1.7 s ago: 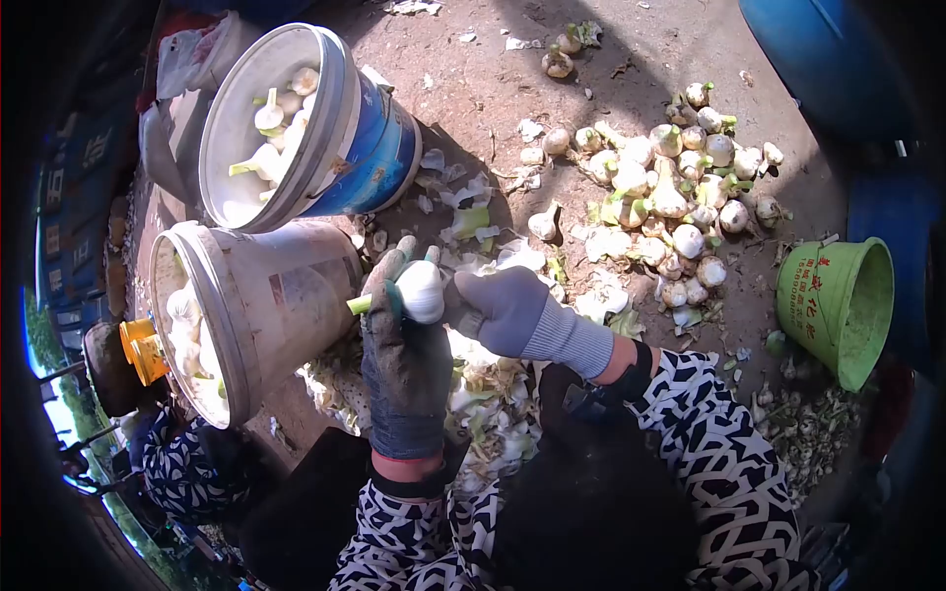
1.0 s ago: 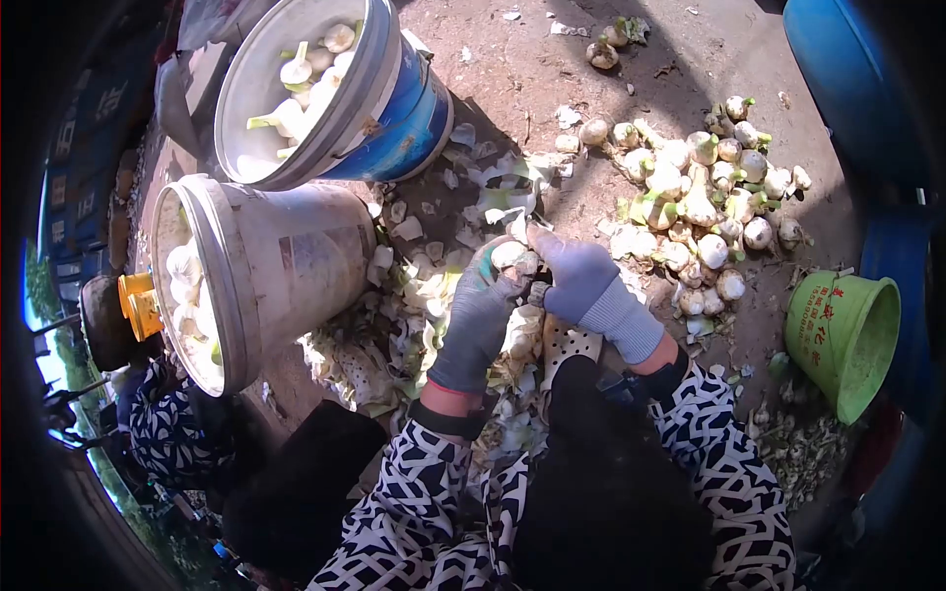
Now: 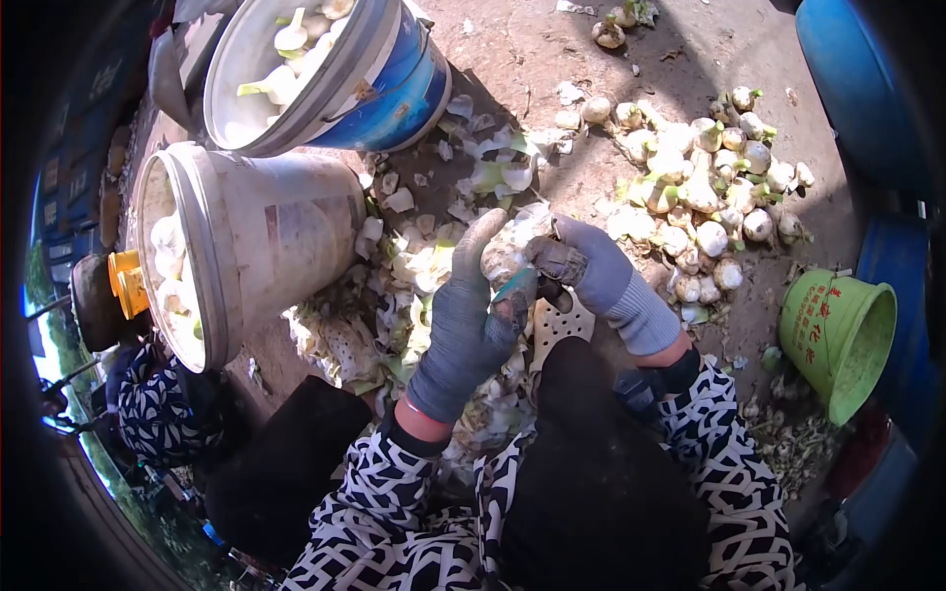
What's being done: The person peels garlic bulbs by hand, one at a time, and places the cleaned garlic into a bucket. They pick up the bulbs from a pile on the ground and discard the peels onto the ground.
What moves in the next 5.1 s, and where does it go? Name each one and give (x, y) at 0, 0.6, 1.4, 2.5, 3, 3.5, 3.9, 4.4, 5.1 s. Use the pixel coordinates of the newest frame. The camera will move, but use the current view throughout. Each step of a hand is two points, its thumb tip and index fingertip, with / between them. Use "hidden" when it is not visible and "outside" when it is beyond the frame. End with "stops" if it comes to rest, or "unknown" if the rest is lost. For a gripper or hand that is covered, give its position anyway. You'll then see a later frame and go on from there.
garlic bulb: (507, 259) (498, 301) (524, 251) hidden hidden hidden hidden hidden hidden
garlic bulb: (727, 273) (727, 273) (727, 273) (739, 276) (669, 279) (616, 268) (574, 280) (472, 241) (458, 235)
left hand: (520, 281)/(491, 223) (492, 167)/(533, 224) (518, 251)/(506, 192) (628, 258)/(631, 241) (669, 302)/(657, 252) (613, 281)/(611, 228) (579, 266)/(576, 232) (422, 194)/(473, 163) (404, 187)/(457, 136)
right hand: (530, 248)/(527, 260) (517, 361)/(499, 360) (521, 302)/(551, 281) (732, 279)/(745, 273) (688, 273)/(684, 256) (654, 268)/(631, 261) (600, 267)/(566, 272) (684, 348)/(653, 331) (631, 395)/(647, 391)

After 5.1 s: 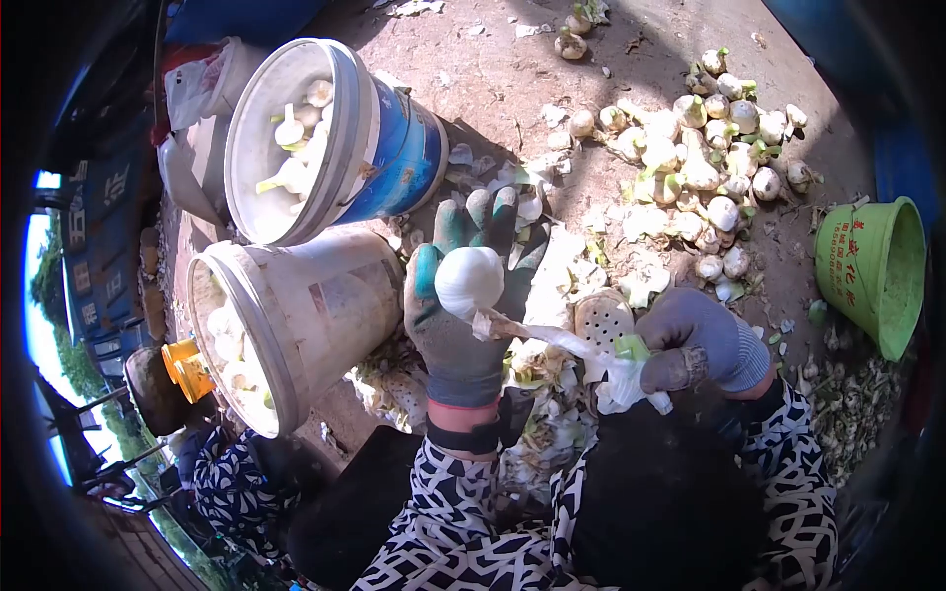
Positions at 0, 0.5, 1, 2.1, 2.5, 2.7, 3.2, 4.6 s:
garlic bulb: (469, 281) (242, 347) hidden hidden hidden hidden hidden hidden
garlic bulb with long green stem: (723, 213) (723, 213) (716, 222) (569, 278) (560, 301) (549, 303) stops
left hand: (414, 253)/(445, 199) (230, 350)/(210, 315) (617, 286)/(612, 264) (568, 265)/(561, 239) (571, 313)/(561, 270) (569, 333)/(559, 294) (565, 322)/(547, 277) (548, 296)/(545, 261)
right hand: (643, 386)/(664, 380) (679, 282)/(683, 268) (708, 233)/(729, 225) (613, 265)/(585, 256) (583, 275)/(567, 286) (596, 267)/(580, 274) (568, 289)/(575, 289) (573, 280)/(580, 294)

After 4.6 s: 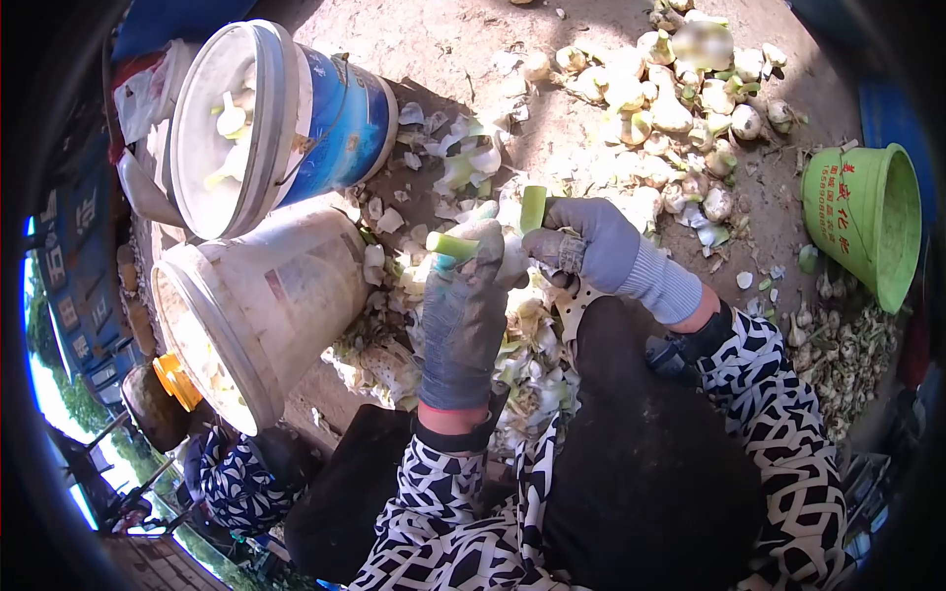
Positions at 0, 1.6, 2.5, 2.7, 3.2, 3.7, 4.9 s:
garlic bulb with long green stem: (503, 262) (463, 280) (402, 262) (390, 263) (448, 279) (473, 277) (183, 381)
left hand: (501, 253)/(497, 214) (416, 254)/(437, 215) (377, 251)/(402, 193) (400, 247)/(407, 193) (406, 265)/(438, 253) (465, 289)/(449, 248) (184, 412)/(165, 395)
right hand: (530, 232)/(540, 248) (496, 268)/(511, 283) (444, 317)/(452, 303) (497, 319)/(490, 291) (486, 303)/(484, 240) (498, 282)/(512, 270) (604, 285)/(611, 275)

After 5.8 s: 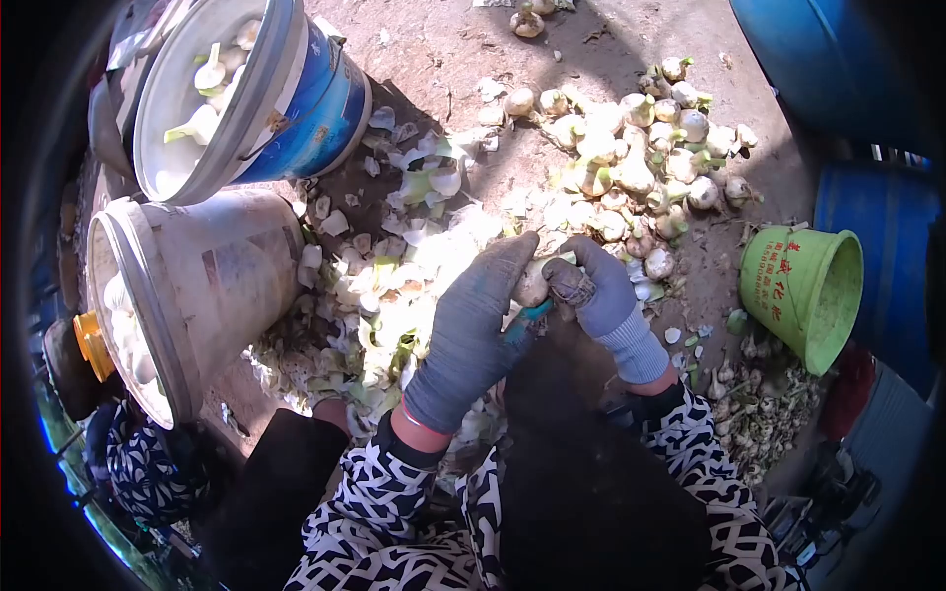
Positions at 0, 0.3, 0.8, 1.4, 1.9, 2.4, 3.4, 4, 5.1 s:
garlic bulb: (532, 282) (511, 287) (492, 300) (386, 265) (399, 248) (453, 252) (346, 220) hidden hidden
garlic bulb: hidden hidden hidden hidden hidden hidden hidden (534, 244) (500, 247)
left hand: (541, 305)/(532, 241) (504, 279)/(507, 244) (498, 280)/(508, 253) (333, 218)/(377, 164) (365, 219)/(415, 176) (428, 221)/(472, 205) (299, 165)/(354, 136) (539, 292)/(516, 211) (484, 261)/(478, 232)
right hand: (547, 271)/(552, 275) (547, 285)/(538, 288) (496, 292)/(473, 293) (698, 444)/(642, 448) (473, 323)/(464, 314) (484, 259)/(489, 255) (481, 233)/(482, 212) (565, 244)/(558, 228) (545, 252)/(527, 248)

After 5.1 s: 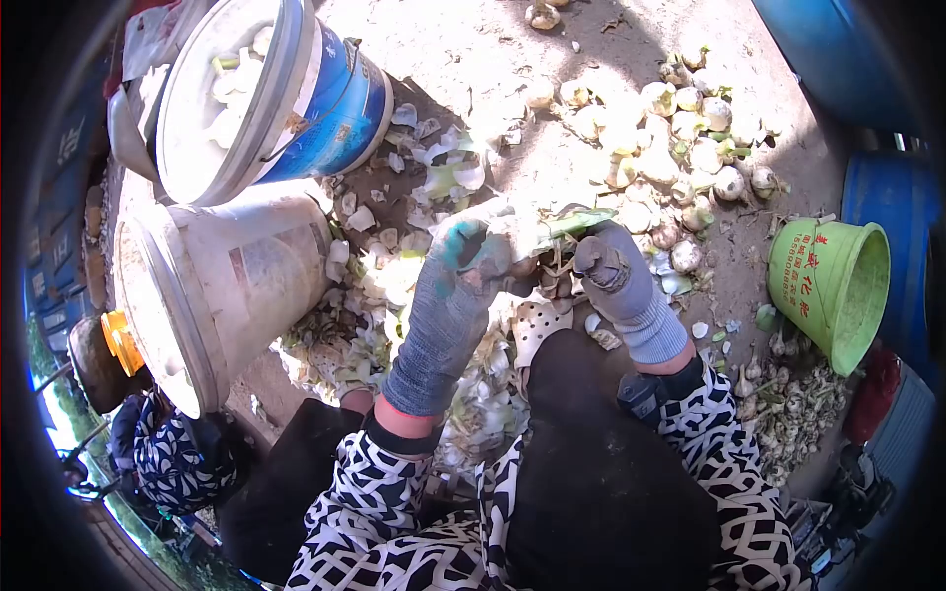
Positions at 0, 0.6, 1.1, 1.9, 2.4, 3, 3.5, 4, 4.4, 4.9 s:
garlic bulb: (516, 241) (496, 271) (483, 264) (551, 264) hidden hidden hidden hidden hidden hidden
garlic bulb: hidden hidden hidden hidden hidden (602, 250) (542, 276) (530, 273) (517, 274) (466, 220)
left hand: (497, 255)/(495, 226) (492, 275)/(484, 230) (429, 209)/(467, 192) (560, 278)/(571, 237) (199, 173)/(279, 103) (613, 286)/(583, 221) (547, 277)/(542, 231) (547, 271)/(534, 251) (497, 239)/(532, 222) (422, 205)/(461, 172)
right hand: (561, 245)/(544, 241) (522, 288)/(518, 271) (528, 276)/(510, 256) (575, 311)/(553, 269) (637, 246)/(641, 223) (610, 228)/(602, 229) (579, 261)/(566, 275) (614, 232)/(589, 252) (542, 318)/(548, 283) (643, 365)/(629, 358)

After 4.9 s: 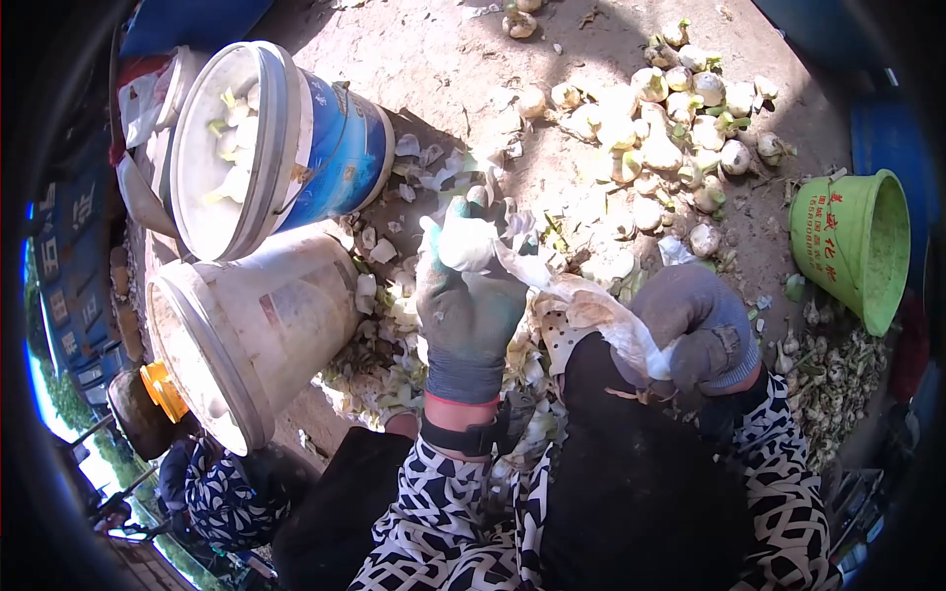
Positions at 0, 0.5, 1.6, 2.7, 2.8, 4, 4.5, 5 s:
garlic bulb: (467, 244) (210, 145) hidden hidden hidden hidden hidden hidden
garlic bulb: hidden hidden (567, 260) (511, 303) (508, 297) (461, 237) (236, 129) hidden
left hand: (426, 235)/(459, 197) (260, 209)/(314, 159) (588, 290)/(554, 225) (497, 274)/(521, 255) (501, 279)/(511, 242) (489, 267)/(474, 239) (356, 238)/(374, 193) (561, 274)/(519, 220)
right hand: (649, 363)/(638, 357) (644, 248)/(651, 231) (595, 243)/(589, 236) (619, 254)/(601, 269) (577, 306)/(578, 290) (564, 274)/(542, 275) (594, 246)/(585, 229) (551, 248)/(561, 239)

